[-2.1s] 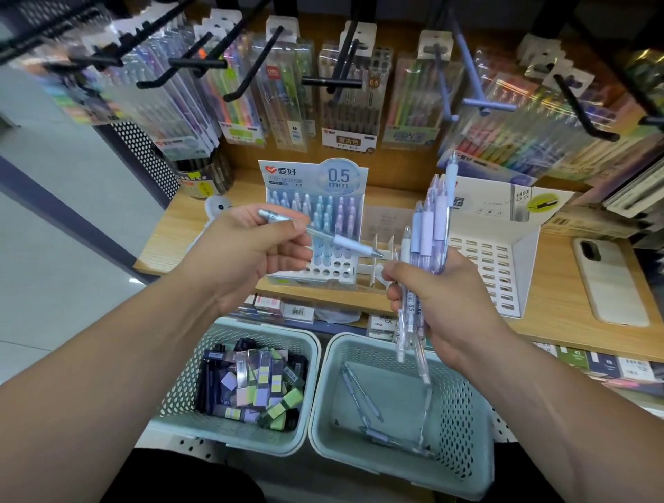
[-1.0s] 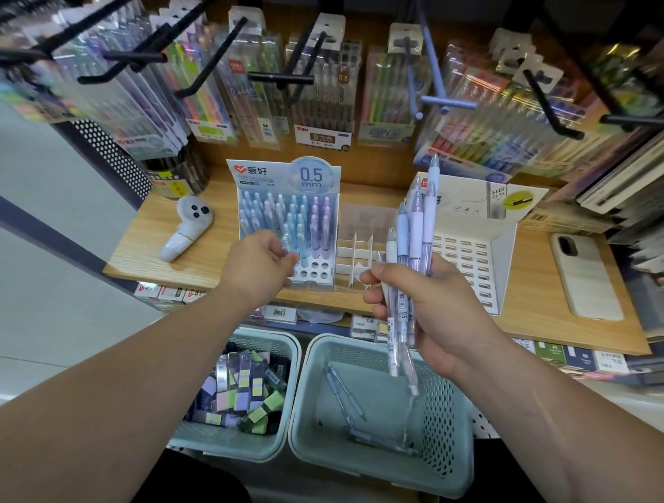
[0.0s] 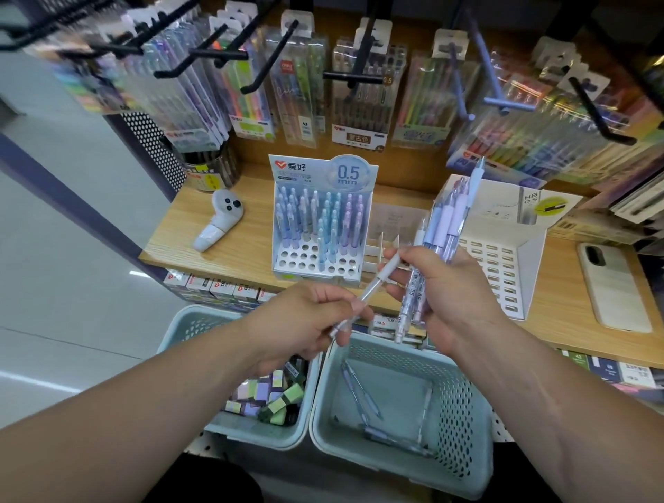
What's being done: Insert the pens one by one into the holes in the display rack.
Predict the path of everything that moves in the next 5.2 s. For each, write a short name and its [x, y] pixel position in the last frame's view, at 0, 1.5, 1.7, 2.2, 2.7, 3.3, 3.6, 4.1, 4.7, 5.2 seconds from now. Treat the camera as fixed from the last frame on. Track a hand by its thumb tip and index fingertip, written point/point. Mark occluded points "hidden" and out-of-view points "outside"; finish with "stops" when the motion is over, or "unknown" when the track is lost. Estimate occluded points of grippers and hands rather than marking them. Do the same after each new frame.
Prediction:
bunch of pastel pens: [436, 249] [435, 251] [435, 248] [436, 245] [434, 237] [421, 246] [430, 244] [430, 243] [433, 241] [417, 247]
white pen: [368, 291] [300, 219] [310, 217] hidden hidden hidden hidden hidden hidden hidden
white pen: hidden [414, 280] [415, 278] [401, 280] [354, 221] [251, 200] [249, 162] [298, 212] [306, 217] hidden
periwinkle blue pen: hidden hidden hidden hidden [417, 251] [406, 262] [415, 259] [416, 259] [417, 259] [404, 262]
left hand: [359, 306]/[368, 317] [291, 221]/[291, 222] [312, 205]/[302, 216] [385, 315]/[384, 311] [331, 267]/[335, 268] [262, 195]/[266, 198] [266, 163]/[260, 164] [303, 207]/[298, 212] [301, 206]/[300, 209] [351, 198]/[344, 216]
right hand: [396, 252]/[401, 245] [395, 262]/[399, 256] [397, 249]/[403, 247] [402, 232]/[410, 233] [400, 228]/[402, 236] [386, 243]/[391, 250] [395, 242]/[400, 249] [395, 245]/[398, 249] [395, 247]/[400, 253] [383, 257]/[387, 264]

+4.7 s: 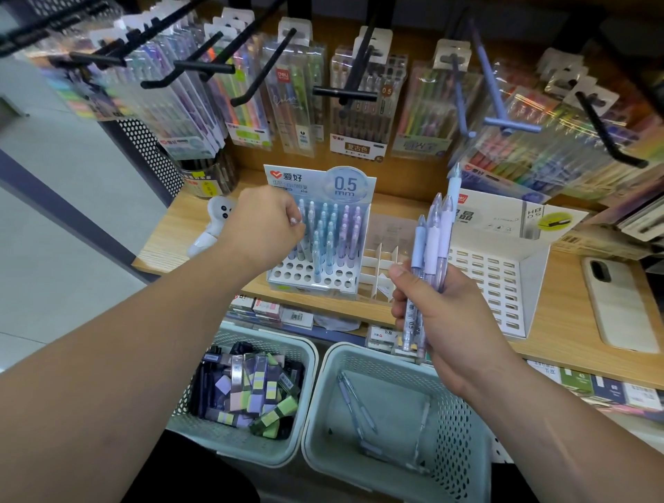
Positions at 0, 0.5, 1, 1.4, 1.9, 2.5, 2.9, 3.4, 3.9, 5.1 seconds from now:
bunch of pastel pens: [431, 259] [413, 265] [381, 285] [393, 268] [425, 248] [421, 253] [421, 254] [419, 253] [402, 258] [392, 268]
periwinkle blue pen: [414, 278] [400, 281] [371, 311] [322, 275] [341, 301] [245, 236] [254, 224] [258, 221] [273, 241] hidden
lilac pen: hidden hidden hidden hidden hidden hidden hidden hidden [392, 258] [316, 240]
left hand: [297, 217]/[295, 220] [347, 212]/[339, 230] [370, 287]/[361, 290] [320, 254]/[326, 264] [336, 307]/[336, 312] [250, 243]/[253, 250] [255, 224]/[258, 233] [259, 220]/[258, 226] [273, 233]/[266, 242] [322, 244]/[325, 253]
right hand: [391, 265]/[397, 270] [378, 276]/[382, 283] [335, 312]/[339, 292] [357, 269]/[365, 288] [381, 255]/[387, 257] [380, 263]/[387, 263] [383, 265]/[388, 266] [382, 267]/[390, 272] [375, 287]/[368, 274] [361, 273]/[362, 286]

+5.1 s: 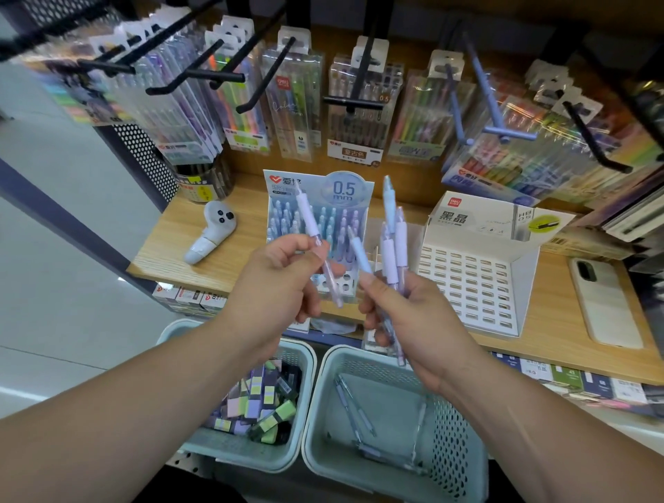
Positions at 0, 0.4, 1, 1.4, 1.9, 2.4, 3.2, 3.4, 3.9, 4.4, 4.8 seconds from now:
bunch of pastel pens: [392, 270] [420, 257] [454, 271] [462, 271] [446, 273] [436, 272] [419, 263] [405, 263] [408, 258] [417, 260] [425, 260]
lilac pen: [319, 244] [354, 311] [340, 253] [328, 256] [347, 250] [345, 257] hidden hidden hidden hidden hidden
periwinkle blue pen: [371, 285] [407, 262] [444, 284] [451, 283] [430, 285] [417, 284] [342, 236] [312, 226] [267, 224] [264, 246] [277, 250]
light blue pen: hidden hidden hidden hidden hidden hidden [429, 218] [411, 223] [413, 222] [424, 224] [431, 222]
left hand: [324, 247]/[327, 256] [360, 308]/[360, 315] [324, 240]/[324, 242] [327, 246]/[324, 256] [346, 238]/[339, 234] [342, 240]/[342, 242] [369, 272]/[375, 275] [330, 247]/[341, 252] [234, 216]/[261, 222] [255, 238]/[263, 235] [272, 247]/[281, 243]
right hand: [362, 276]/[363, 288] [381, 261]/[387, 271] [420, 267]/[423, 277] [427, 273]/[429, 281] [415, 279]/[409, 283] [401, 281]/[402, 288] [378, 273]/[378, 278] [368, 270]/[369, 276] [369, 262]/[366, 274] [383, 260]/[374, 275] [390, 260]/[383, 276]

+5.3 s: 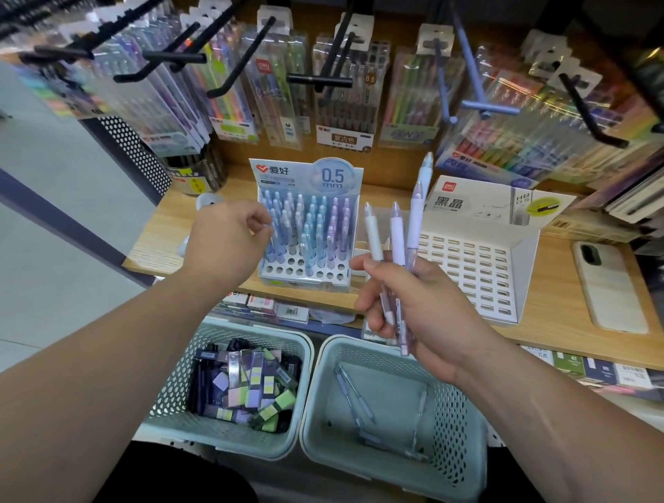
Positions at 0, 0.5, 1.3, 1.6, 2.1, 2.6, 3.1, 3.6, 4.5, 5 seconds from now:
bunch of pastel pens: [405, 254] [378, 262] [368, 253] [347, 255] [387, 252] [405, 246] [405, 247] [395, 255] [374, 266] [422, 246]
white pen: [379, 263] [350, 281] [310, 267] [299, 288] [268, 242] [277, 242] [284, 236] [289, 242] hidden hidden
light blue pen: [418, 211] [380, 222] [364, 219] [341, 223] [388, 222] [408, 215] [404, 216] [391, 225] [278, 212] [337, 291]
lilac pen: hidden hidden hidden hidden hidden hidden hidden hidden [376, 285] [413, 260]
lilac pen: hidden hidden hidden hidden hidden hidden hidden hidden [377, 255] [430, 234]
left hand: [269, 225]/[268, 221] [345, 259]/[342, 276] [278, 238]/[260, 205] [314, 291]/[316, 285] [268, 234]/[262, 243] [285, 238]/[271, 236] [286, 227]/[276, 228] [288, 222]/[271, 234] [270, 204]/[282, 212] [340, 298]/[343, 300]
right hand: [365, 264]/[353, 265] [339, 278]/[332, 288] [334, 282]/[336, 284] [315, 283]/[318, 301] [349, 266]/[343, 284] [367, 262]/[363, 285] [367, 266]/[362, 281] [359, 284]/[347, 294] [342, 273]/[328, 292] [381, 249]/[379, 254]

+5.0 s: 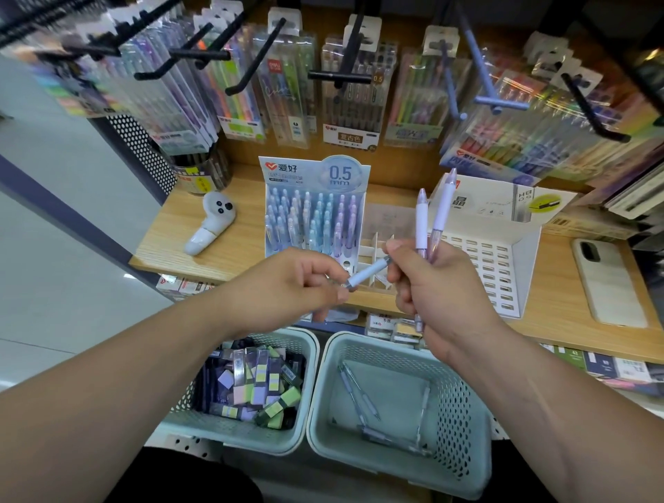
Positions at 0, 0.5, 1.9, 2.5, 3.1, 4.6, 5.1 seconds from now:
bunch of pastel pens: [430, 241] [436, 241] [425, 256] hidden hidden hidden hidden
light blue pen: [348, 284] [334, 246] [328, 240] hidden hidden hidden hidden
lilac pen: [421, 254] [428, 257] [414, 273] [352, 243] [384, 248] [332, 251] hidden
lilac pen: [438, 228] [446, 229] [439, 239] [429, 237] [422, 203] [375, 229] [393, 246]
left hand: [350, 291]/[354, 293] [326, 257]/[321, 243] [328, 221]/[327, 207] [312, 232]/[316, 227] [272, 218]/[257, 205] [276, 218]/[268, 209] [284, 227]/[280, 221]
right hand: [390, 244]/[387, 249] [395, 248]/[394, 250] [407, 253]/[401, 259] [380, 244]/[387, 256] [402, 227]/[401, 244] [382, 234]/[378, 236] [396, 254]/[395, 249]

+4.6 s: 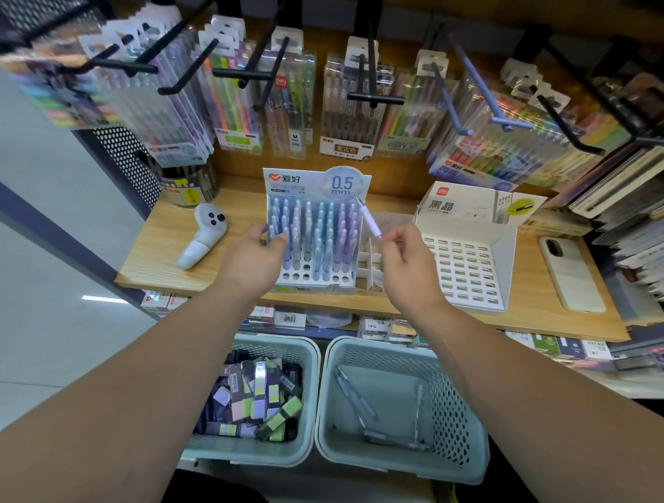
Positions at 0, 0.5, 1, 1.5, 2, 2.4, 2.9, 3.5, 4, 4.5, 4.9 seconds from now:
lilac pen: [378, 234] [399, 250] [375, 260] [357, 255] [351, 249] [342, 255] hidden hidden hidden hidden hidden
left hand: [280, 228]/[268, 219] [288, 236]/[281, 230] [286, 246]/[265, 232] [284, 253]/[270, 238] [285, 254]/[275, 240] [286, 255]/[270, 238] [282, 269]/[273, 248] [277, 286]/[256, 260] [310, 407]/[302, 387] [322, 396]/[315, 373] [323, 395]/[305, 366]
right hand: [384, 239]/[381, 241] [402, 257]/[401, 252] [376, 255]/[376, 256] [357, 250]/[355, 249] [351, 240]/[348, 240] [337, 253]/[341, 249] [339, 246]/[344, 236] [369, 266]/[374, 259] [409, 388]/[414, 394] [403, 401]/[416, 395] [414, 395]/[420, 394]

